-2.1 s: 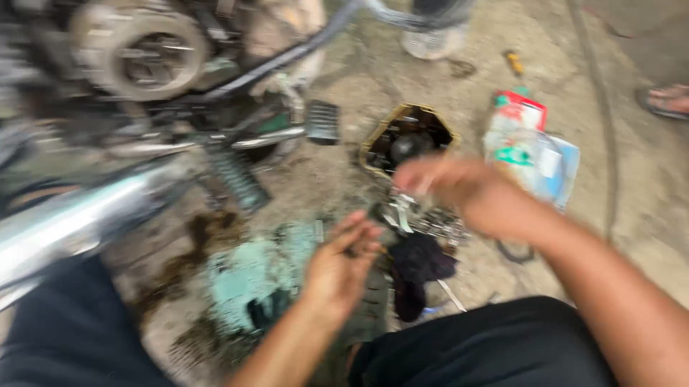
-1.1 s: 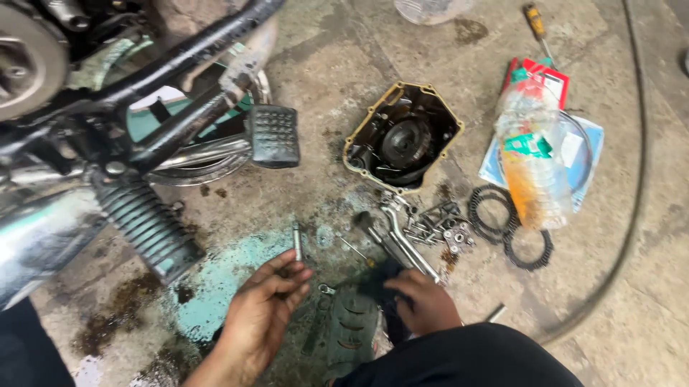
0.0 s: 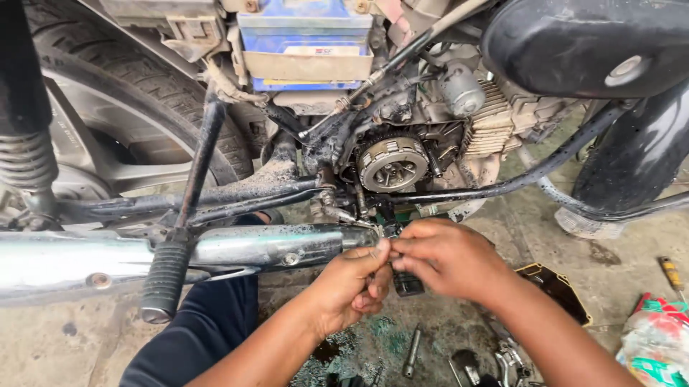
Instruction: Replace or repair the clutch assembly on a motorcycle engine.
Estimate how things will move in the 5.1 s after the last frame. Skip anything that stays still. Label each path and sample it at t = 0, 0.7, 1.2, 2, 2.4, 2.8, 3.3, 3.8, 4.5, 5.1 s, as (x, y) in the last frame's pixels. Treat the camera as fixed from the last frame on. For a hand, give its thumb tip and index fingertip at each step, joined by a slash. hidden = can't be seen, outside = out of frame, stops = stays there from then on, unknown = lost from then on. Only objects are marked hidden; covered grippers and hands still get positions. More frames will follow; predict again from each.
small dark metal nut: (391, 254) (392, 176) (390, 171) (392, 174) (387, 171) (388, 171) (388, 171) (390, 175) (393, 182) (396, 171)
left hand: (383, 241)/(398, 262) (370, 179)/(389, 167) (378, 172)/(387, 158) (381, 174)/(386, 156) (381, 171)/(383, 155) (380, 173)/(382, 155) (379, 173)/(382, 155) (364, 146)/(377, 148) (395, 163)/(392, 139) (382, 178)/(398, 131)
right hand: (399, 276)/(387, 249) (393, 181)/(397, 177) (389, 177)/(400, 173) (385, 177)/(402, 172) (388, 179)/(403, 177) (386, 177)/(398, 171) (386, 181)/(400, 177) (399, 179)/(408, 173) (381, 192)/(392, 178) (390, 174)/(403, 170)

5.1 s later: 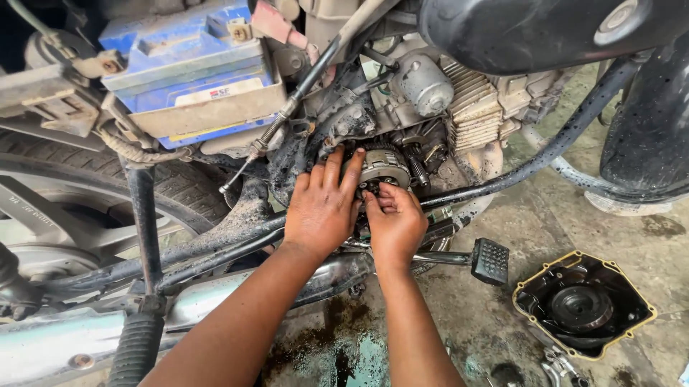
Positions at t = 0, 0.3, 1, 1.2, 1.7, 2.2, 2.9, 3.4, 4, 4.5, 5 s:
right hand: (368, 193)/(381, 184) (367, 190)/(381, 186) (366, 195)/(379, 192) (368, 192)/(379, 193) (365, 195)/(376, 196) (364, 195)/(375, 192) (367, 192)/(376, 190) (365, 190)/(376, 191) (355, 189)/(371, 187) (370, 185)/(370, 199) (357, 192)/(369, 185)

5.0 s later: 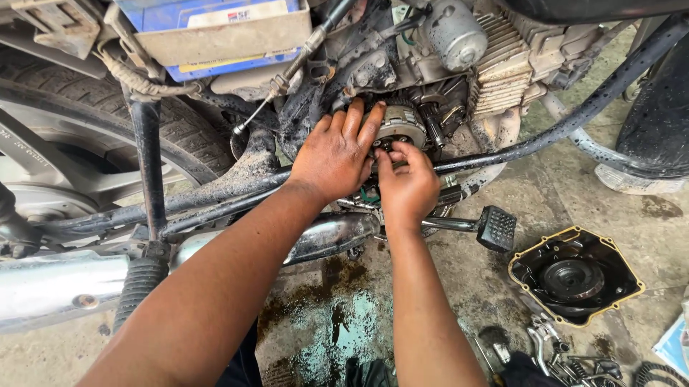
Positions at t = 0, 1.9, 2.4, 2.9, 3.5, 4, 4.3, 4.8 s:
dark cloth rag: (520, 372) outside (448, 384) (491, 341) (411, 145) (389, 169) (387, 184) (377, 182)
right hand: (382, 152)/(394, 145) (520, 348)/(536, 345) (434, 340)/(457, 338) (500, 348)/(502, 341) (381, 161)/(398, 157) (393, 157)/(397, 159) (414, 163)/(434, 154) (398, 140)/(404, 149)

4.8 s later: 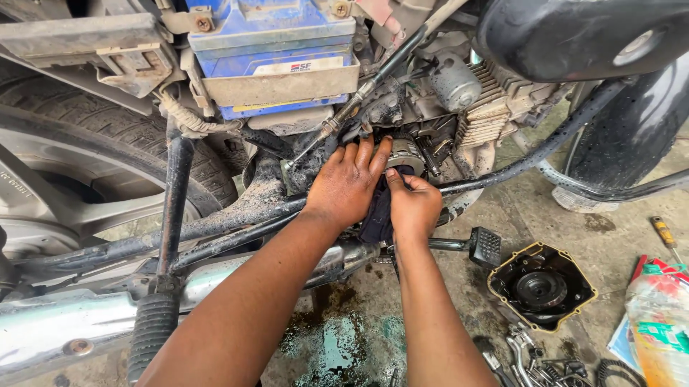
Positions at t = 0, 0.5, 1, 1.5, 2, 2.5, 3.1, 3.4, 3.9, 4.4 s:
dark cloth rag: (381, 211) (380, 214) (382, 212) (379, 213) (378, 213) (408, 216) (491, 341) outside (413, 349) (420, 373)
left hand: (368, 180)/(385, 136) (372, 180)/(385, 138) (372, 179)/(387, 137) (373, 179)/(387, 136) (373, 180)/(384, 138) (380, 191)/(393, 141) (486, 311)/(484, 308) (394, 358)/(404, 366) (405, 320)/(405, 322) (405, 337)/(420, 350)
right hand: (390, 170)/(394, 178) (384, 179)/(394, 183) (387, 178)/(401, 175) (385, 180)/(401, 175) (384, 179)/(399, 177) (451, 182)/(447, 184) (525, 317)/(504, 312) (456, 379)/(467, 380) (434, 348)/(433, 337) outside

